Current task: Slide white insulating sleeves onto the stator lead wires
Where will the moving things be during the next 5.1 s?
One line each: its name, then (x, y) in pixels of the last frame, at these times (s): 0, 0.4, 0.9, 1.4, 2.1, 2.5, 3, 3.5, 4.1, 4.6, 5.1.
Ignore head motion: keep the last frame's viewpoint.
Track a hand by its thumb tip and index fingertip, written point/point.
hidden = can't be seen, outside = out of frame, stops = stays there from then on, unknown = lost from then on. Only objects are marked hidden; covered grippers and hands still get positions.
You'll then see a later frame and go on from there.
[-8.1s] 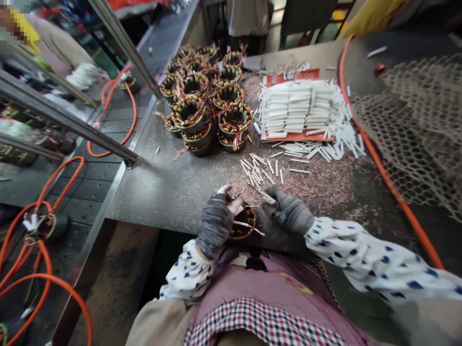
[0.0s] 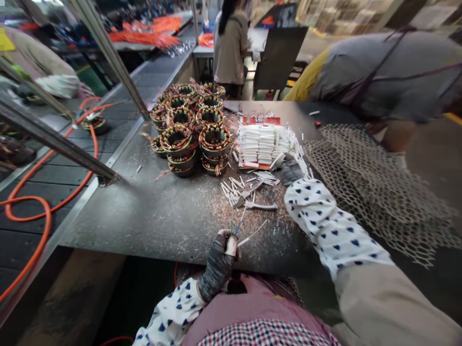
orange power cable: (235, 236) (234, 250) (235, 255) (232, 256) (228, 255) (222, 251) (176, 250) (169, 255) (241, 245) (236, 248) (233, 248)
white insulating sleeve: (277, 161) (257, 202) (260, 203) (238, 239) (230, 240) hidden hidden hidden hidden hidden hidden
white insulating sleeve: hidden hidden hidden hidden (260, 206) (230, 235) hidden hidden hidden hidden hidden
copper-wound stator: (215, 140) (215, 140) (215, 140) (215, 140) (215, 140) (215, 140) (205, 128) (212, 239) (239, 240) stops
left hand: (236, 234)/(234, 239) (238, 245)/(233, 249) (241, 251)/(235, 255) (237, 245)/(237, 243) (233, 247)/(232, 247) (226, 238)/(225, 232) (181, 263)/(192, 255) (184, 256)/(189, 253) (249, 251)/(256, 246) (246, 249)/(249, 249) (244, 252)/(247, 249)
right hand: (267, 158)/(270, 166) (254, 205)/(254, 198) (258, 205)/(259, 198) (239, 234)/(236, 216) (257, 208)/(262, 199) (227, 243)/(226, 223) (202, 152)/(201, 132) (224, 249)/(220, 243) (260, 254)/(264, 254) (263, 253)/(262, 252) (281, 251)/(281, 274)

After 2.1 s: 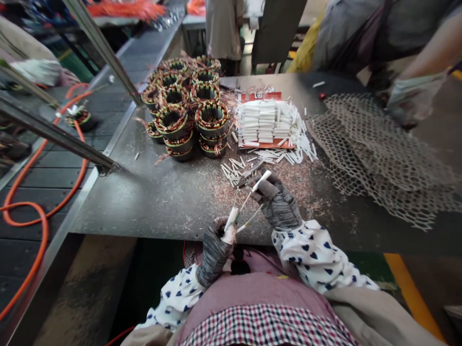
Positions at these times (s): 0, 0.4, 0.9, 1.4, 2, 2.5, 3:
orange power cable: (231, 231) (225, 227) (180, 228) (173, 233) (244, 222) (239, 225) (236, 225)
white insulating sleeve: (261, 181) (233, 212) hidden hidden hidden hidden hidden
copper-wound stator: (212, 118) (212, 118) (200, 105) (215, 216) (241, 212) stops
left hand: (236, 223)/(235, 223) (229, 214)/(227, 211) (185, 238)/(196, 232) (188, 232)/(193, 231) (252, 226)/(258, 221) (249, 226)/(251, 225) (247, 228)/(249, 225)
right hand: (258, 182)/(263, 174) (229, 219)/(227, 201) (199, 132)/(197, 110) (227, 226)/(223, 221) (262, 229)/(266, 228) (265, 226)/(264, 226) (283, 223)/(283, 244)

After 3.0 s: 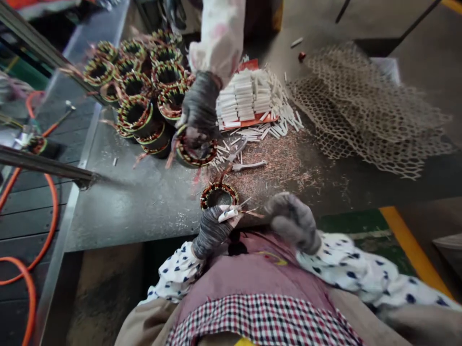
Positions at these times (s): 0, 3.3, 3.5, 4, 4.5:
left hand: (239, 214)/(241, 212) (235, 208)/(238, 199) (234, 206)/(238, 199) (237, 210)/(235, 201) (232, 204)/(237, 197)
right hand: (270, 204)/(274, 224) (250, 197)/(252, 205) (243, 207)/(252, 210) (253, 206)/(256, 226) (247, 202)/(252, 196)

